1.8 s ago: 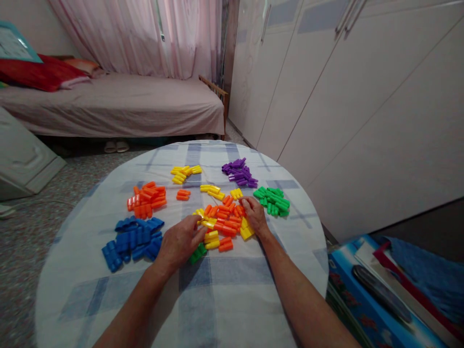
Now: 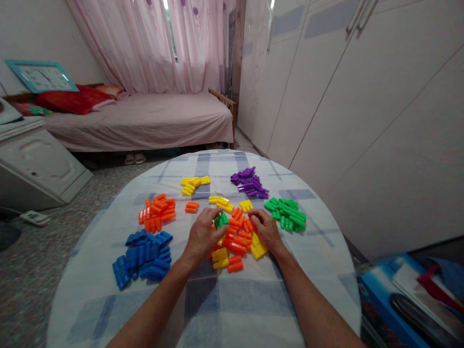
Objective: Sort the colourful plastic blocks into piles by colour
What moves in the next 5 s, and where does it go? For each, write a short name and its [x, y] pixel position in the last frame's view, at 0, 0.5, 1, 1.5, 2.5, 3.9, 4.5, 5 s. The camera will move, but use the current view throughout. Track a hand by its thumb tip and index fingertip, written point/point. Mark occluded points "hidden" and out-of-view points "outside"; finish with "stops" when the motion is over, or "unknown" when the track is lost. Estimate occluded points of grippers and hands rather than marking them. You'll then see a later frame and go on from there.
green plastic block: [221, 220] [240, 218] [243, 217] hidden hidden hidden hidden hidden
yellow plastic block: [215, 200] [215, 200] [215, 200] [215, 200] [215, 200] [188, 181] hidden hidden
yellow plastic block: [226, 206] [226, 206] [226, 206] [226, 206] [226, 206] [226, 206] [229, 205] [206, 182]
left hand: [226, 225]/[226, 211] [242, 224]/[246, 214] [238, 221]/[243, 212] [205, 205]/[203, 202] [210, 202]/[214, 203] [199, 187]/[202, 186] [222, 209]/[232, 202] [205, 189]/[203, 181]
right hand: [254, 217]/[248, 215] [245, 223]/[243, 215] [249, 223]/[245, 216] [274, 213]/[272, 206] [259, 216]/[255, 208] stops

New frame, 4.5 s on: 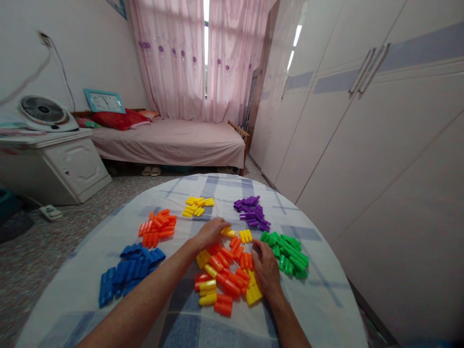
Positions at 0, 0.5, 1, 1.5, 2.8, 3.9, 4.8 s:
yellow plastic block: [228, 232] [209, 204] [208, 205] hidden hidden hidden hidden
yellow plastic block: [246, 236] [246, 236] [246, 237] [237, 221] hidden hidden hidden
yellow plastic block: [203, 258] [203, 258] hidden hidden [206, 257] [132, 290] [118, 301]
left hand: [221, 234]/[231, 229] [208, 210]/[207, 202] [241, 235]/[245, 230] [237, 226]/[238, 216] [206, 263]/[208, 256] [142, 292]/[146, 269] [208, 296]/[217, 282]

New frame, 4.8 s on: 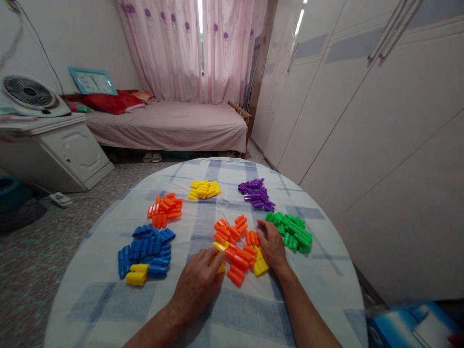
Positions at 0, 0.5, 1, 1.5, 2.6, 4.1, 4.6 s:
yellow plastic block: [221, 267] [212, 266] [211, 275] stops
orange plastic block: [222, 227] [222, 227] [223, 225] [190, 200] [183, 195] stops
orange plastic block: [220, 238] [220, 238] [220, 238] [220, 238] [212, 220] hidden hidden
left hand: [218, 269]/[226, 257] [216, 263]/[221, 247] [219, 229]/[225, 229] [189, 205]/[192, 197] [214, 223]/[217, 213] [232, 237]/[232, 229] [236, 240]/[237, 227]

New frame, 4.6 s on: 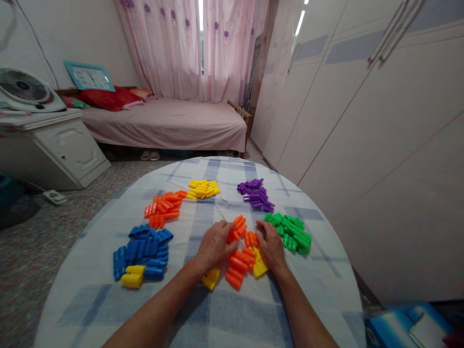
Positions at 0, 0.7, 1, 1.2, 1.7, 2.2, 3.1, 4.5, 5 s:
yellow plastic block: [133, 276] [133, 276] [133, 276] [133, 277] [160, 254] [188, 225] [213, 199] stops
yellow plastic block: [219, 248] [219, 248] [219, 248] [219, 248] [219, 248] [219, 248] [219, 248] [221, 250] [221, 228]
orange plastic block: [232, 235] [187, 212] [191, 210] stops
left hand: [235, 241]/[236, 228] [188, 210]/[188, 201] [160, 246]/[161, 234] [144, 276]/[148, 258] [167, 260]/[173, 245] [221, 206]/[220, 197] [231, 220]/[231, 214] [217, 257]/[225, 249] [225, 230]/[225, 227]

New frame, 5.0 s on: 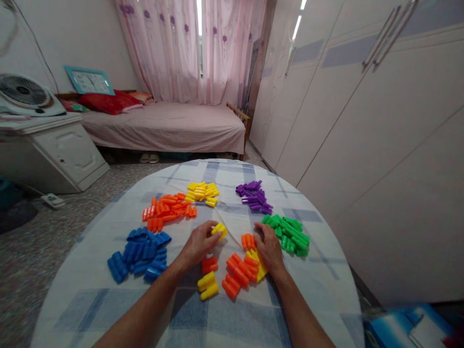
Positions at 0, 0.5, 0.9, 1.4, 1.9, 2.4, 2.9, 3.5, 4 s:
yellow plastic block: [219, 230] [211, 194] hidden hidden hidden hidden hidden hidden hidden
yellow plastic block: [208, 286] [208, 286] [210, 287] [216, 263] [197, 239] [199, 235] [221, 198] [229, 189] [229, 189]
orange plastic block: [248, 242] [248, 242] [248, 242] [248, 242] [248, 242] [248, 242] [248, 242] [248, 240] [183, 197]
orange plastic block: [210, 265] [210, 265] [211, 266] [224, 253] [223, 247] stops
left hand: [223, 232]/[223, 229] [216, 199]/[214, 191] [209, 282]/[216, 268] [217, 262]/[225, 248] [200, 237]/[204, 229] [201, 227]/[201, 223] [223, 212]/[223, 204] [249, 244]/[250, 232] [183, 200]/[179, 192]

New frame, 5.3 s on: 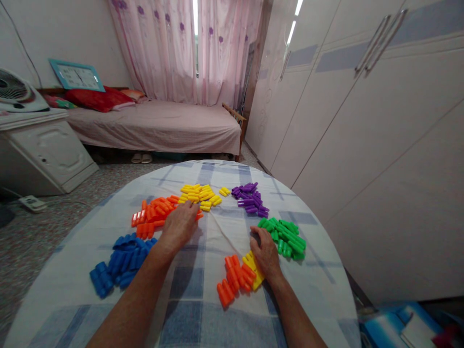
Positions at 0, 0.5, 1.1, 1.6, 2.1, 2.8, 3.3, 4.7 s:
bunch of orange plastic blocks: [233, 274] [233, 274] [234, 262] [237, 236] [243, 238] [240, 237] [172, 207] [167, 208]
orange plastic block: [225, 293] [225, 293] [225, 293] [225, 293] [225, 293] [225, 293] [225, 293] [168, 240]
left hand: [194, 218]/[197, 214] [220, 250]/[228, 237] [222, 256]/[226, 255] [231, 241]/[229, 241] [239, 247]/[233, 249] [244, 243]/[244, 229] [172, 213]/[169, 204] [198, 229]/[202, 229]
right hand: [254, 239]/[250, 230] [254, 239]/[250, 230] [254, 239]/[250, 229] [250, 235]/[246, 231] [243, 242]/[243, 232] [241, 246]/[240, 228] [243, 243]/[240, 231] [250, 234]/[244, 229]

